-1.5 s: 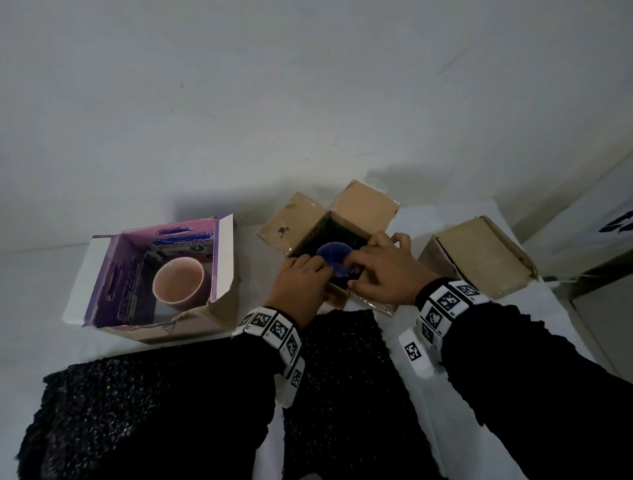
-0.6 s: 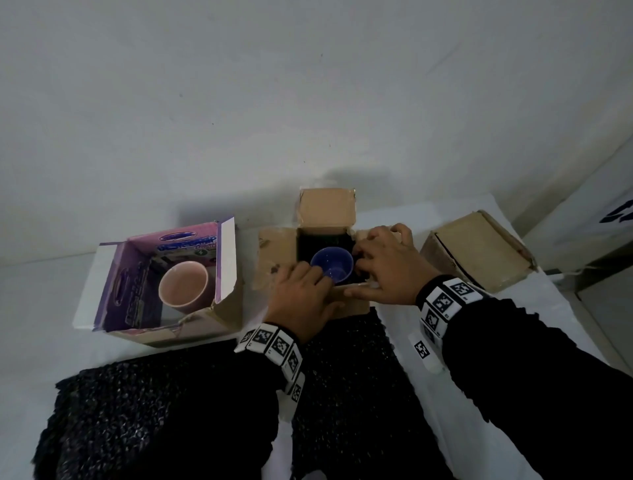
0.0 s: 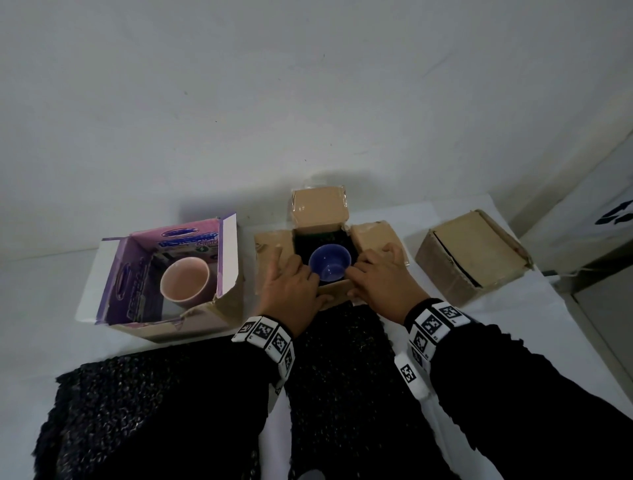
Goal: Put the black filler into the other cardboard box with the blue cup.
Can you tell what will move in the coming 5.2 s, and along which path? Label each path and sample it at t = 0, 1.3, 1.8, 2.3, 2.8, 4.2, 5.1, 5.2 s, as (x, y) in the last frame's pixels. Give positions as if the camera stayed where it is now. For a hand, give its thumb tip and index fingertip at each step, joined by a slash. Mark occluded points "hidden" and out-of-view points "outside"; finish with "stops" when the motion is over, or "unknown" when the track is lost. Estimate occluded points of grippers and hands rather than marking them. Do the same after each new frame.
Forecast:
open brown cardboard box with blue cup: (325, 256) (328, 259) (332, 269) (333, 266) (333, 266) (333, 266) (327, 263) (325, 263)
small black bubble-wrap piece: hidden hidden hidden (341, 349) (348, 340) (321, 273) (318, 278) (316, 277)
left hand: (330, 293)/(310, 282) (315, 284)/(304, 284) (311, 319)/(309, 284) (336, 370)/(324, 317) (313, 346)/(316, 336) (309, 266)/(310, 256) (314, 267)/(312, 248) (313, 266)/(304, 253)
right hand: (354, 297)/(353, 283) (347, 292)/(359, 275) (353, 341)/(365, 306) (367, 379)/(354, 371) (369, 338)/(360, 328) (351, 289)/(341, 281) (342, 279)/(322, 277) (341, 278)/(320, 273)

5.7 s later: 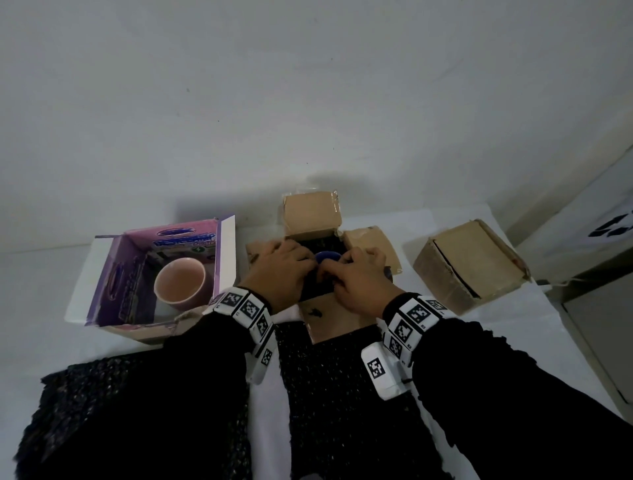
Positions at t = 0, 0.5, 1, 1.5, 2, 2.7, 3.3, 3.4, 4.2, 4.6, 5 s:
small black bubble-wrap piece: (315, 284) (329, 291) (340, 288) (347, 281) (353, 272) hidden hidden hidden hidden hidden hidden
left hand: (312, 279)/(316, 271) (317, 305)/(311, 290) (326, 301)/(300, 293) (322, 300)/(315, 288) (324, 300)/(313, 293) (328, 296)/(317, 288) (329, 297)/(321, 282) (328, 298)/(319, 283) (309, 278)/(304, 271) (306, 273)/(296, 266) (302, 277)/(296, 264)
right hand: (336, 281)/(318, 275) (352, 286)/(333, 281) (347, 277)/(341, 274) (355, 278)/(349, 284) (357, 268)/(364, 248) (349, 249)/(345, 235) (354, 252)/(349, 253) (355, 261)/(351, 260) (354, 257)/(351, 241) (350, 261)/(350, 256) (343, 269)/(332, 237)

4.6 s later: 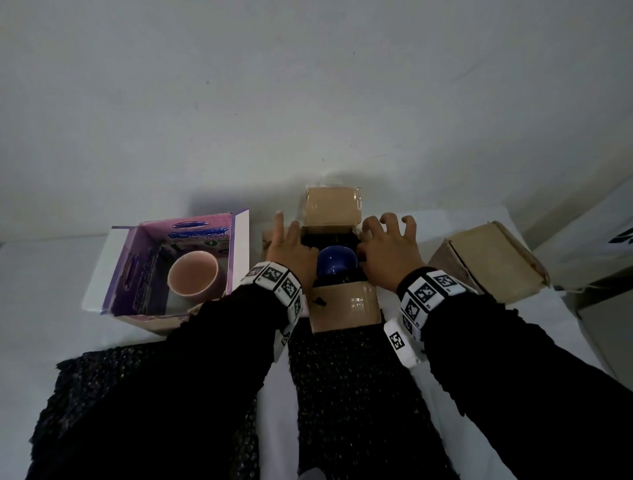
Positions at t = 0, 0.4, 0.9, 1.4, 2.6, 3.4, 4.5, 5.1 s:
open brown cardboard box with blue cup: (333, 262) (336, 261) (335, 259) (339, 265) (336, 257) (334, 257) (343, 297) (343, 297)
large black bubble-wrap sheet: (361, 410) (361, 410) (361, 410) (361, 410) (361, 410) (361, 410) (359, 450) (357, 447)
left hand: (318, 271)/(308, 262) (314, 274)/(308, 260) (313, 275)/(313, 257) (323, 295)/(327, 284) (314, 295)/(301, 280) (319, 291)/(311, 261) (332, 386)/(322, 334) (329, 357)/(306, 313)
right hand: (363, 259)/(363, 254) (355, 267)/(344, 235) (355, 274)/(353, 256) (349, 305)/(352, 291) (354, 300)/(364, 274) (345, 289)/(352, 249) (374, 396)/(389, 340) (363, 359)/(365, 349)

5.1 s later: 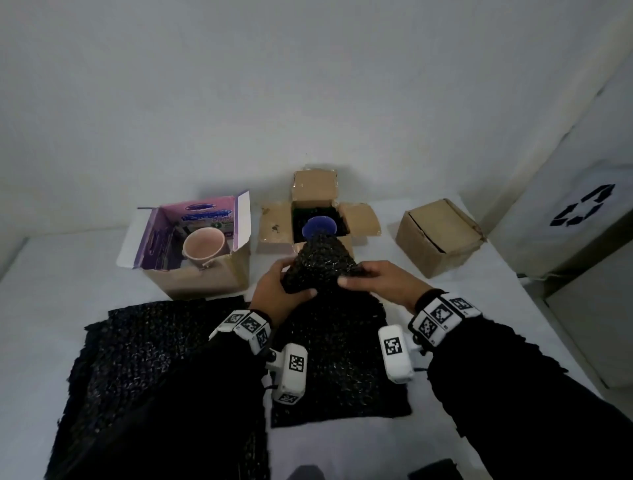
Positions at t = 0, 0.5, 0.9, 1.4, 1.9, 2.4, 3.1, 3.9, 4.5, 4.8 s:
large black bubble-wrap sheet: (336, 332) (325, 216) (317, 104) (316, 194) (313, 194) (312, 187) (308, 207) (308, 217) (318, 223) (316, 230)
left hand: (316, 291)/(297, 263) (282, 177)/(281, 149) (306, 120)/(292, 112) (294, 238)/(305, 229) (317, 241)/(307, 247) (305, 233)/(302, 233) (308, 272)/(308, 261) (312, 258)/(310, 256) (298, 218)/(259, 182) (293, 225)/(283, 207)
right hand: (340, 283)/(343, 282) (347, 164)/(350, 148) (350, 131)/(358, 106) (343, 234)/(340, 228) (332, 248)/(331, 234) (337, 231)/(335, 228) (332, 271)/(333, 256) (327, 258)/(335, 254) (348, 217)/(336, 198) (345, 224)/(324, 191)

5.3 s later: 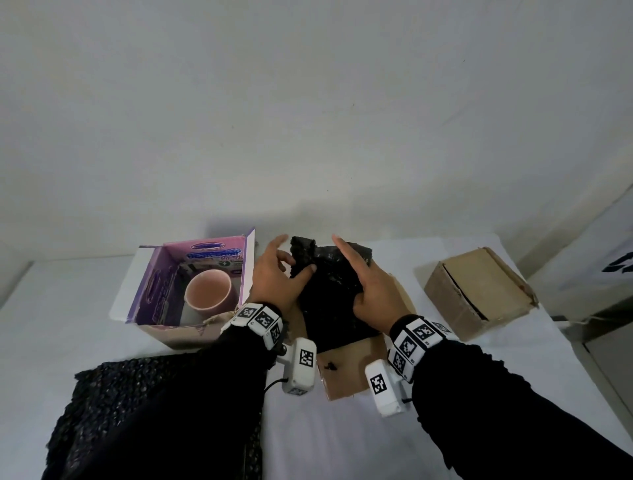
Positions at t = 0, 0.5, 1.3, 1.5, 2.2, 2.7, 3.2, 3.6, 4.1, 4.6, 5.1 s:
open brown cardboard box with blue cup: (341, 332) (341, 332) (338, 317) (335, 315) stops
large black bubble-wrap sheet: (334, 293) (342, 296) (336, 309) stops
left hand: (310, 265)/(287, 235) (314, 297)/(320, 291) (323, 290)/(308, 267) (319, 295)/(310, 287) (321, 320)/(309, 312) (317, 328)/(309, 299) (319, 324)/(315, 292) (320, 327)/(314, 295) (336, 339)/(325, 333) (323, 355)/(328, 338) (322, 355)/(327, 347)
right hand: (358, 290)/(338, 237) (353, 252)/(364, 228) (361, 289)/(353, 277) (353, 293)/(344, 284) (359, 302)/(359, 288) (359, 302)/(354, 297) (356, 304)/(360, 306) (363, 299)/(357, 303) (349, 330)/(368, 323) (357, 352)/(348, 335) (360, 351)/(349, 342)

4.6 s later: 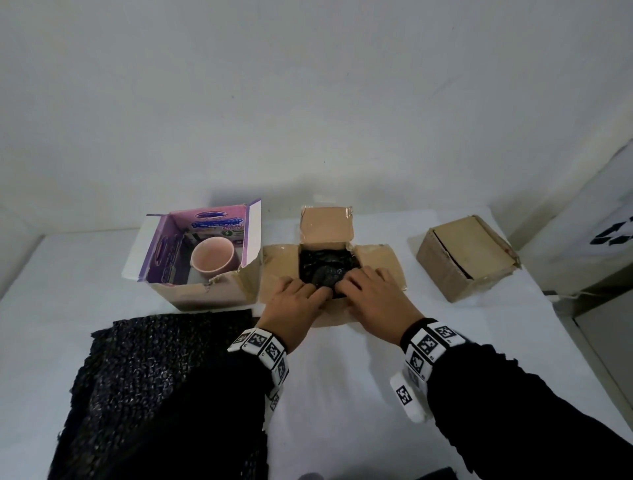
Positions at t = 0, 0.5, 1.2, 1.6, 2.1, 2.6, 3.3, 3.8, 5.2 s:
open brown cardboard box with blue cup: (328, 274) (329, 276) (329, 275) (330, 274) (332, 274) (331, 273) (331, 277) (334, 274) (348, 286)
large black bubble-wrap sheet: (327, 269) (328, 271) (327, 272) (328, 271) (327, 266) (324, 270) (326, 275) (330, 270) (346, 281)
left hand: (320, 311)/(324, 296) (319, 312)/(324, 305) (318, 314)/(318, 311) (321, 310)/(320, 310) (322, 295)/(316, 285) (325, 293)/(314, 283) (316, 286)/(313, 271) (324, 302)/(306, 300) (329, 316)/(329, 312)
right hand: (351, 308)/(343, 293) (354, 307)/(344, 301) (350, 285)/(363, 277) (352, 282)/(366, 289) (326, 285)/(336, 267) (343, 271)/(348, 247) (347, 258)/(345, 252) (348, 292)/(351, 294) (351, 322)/(359, 325)

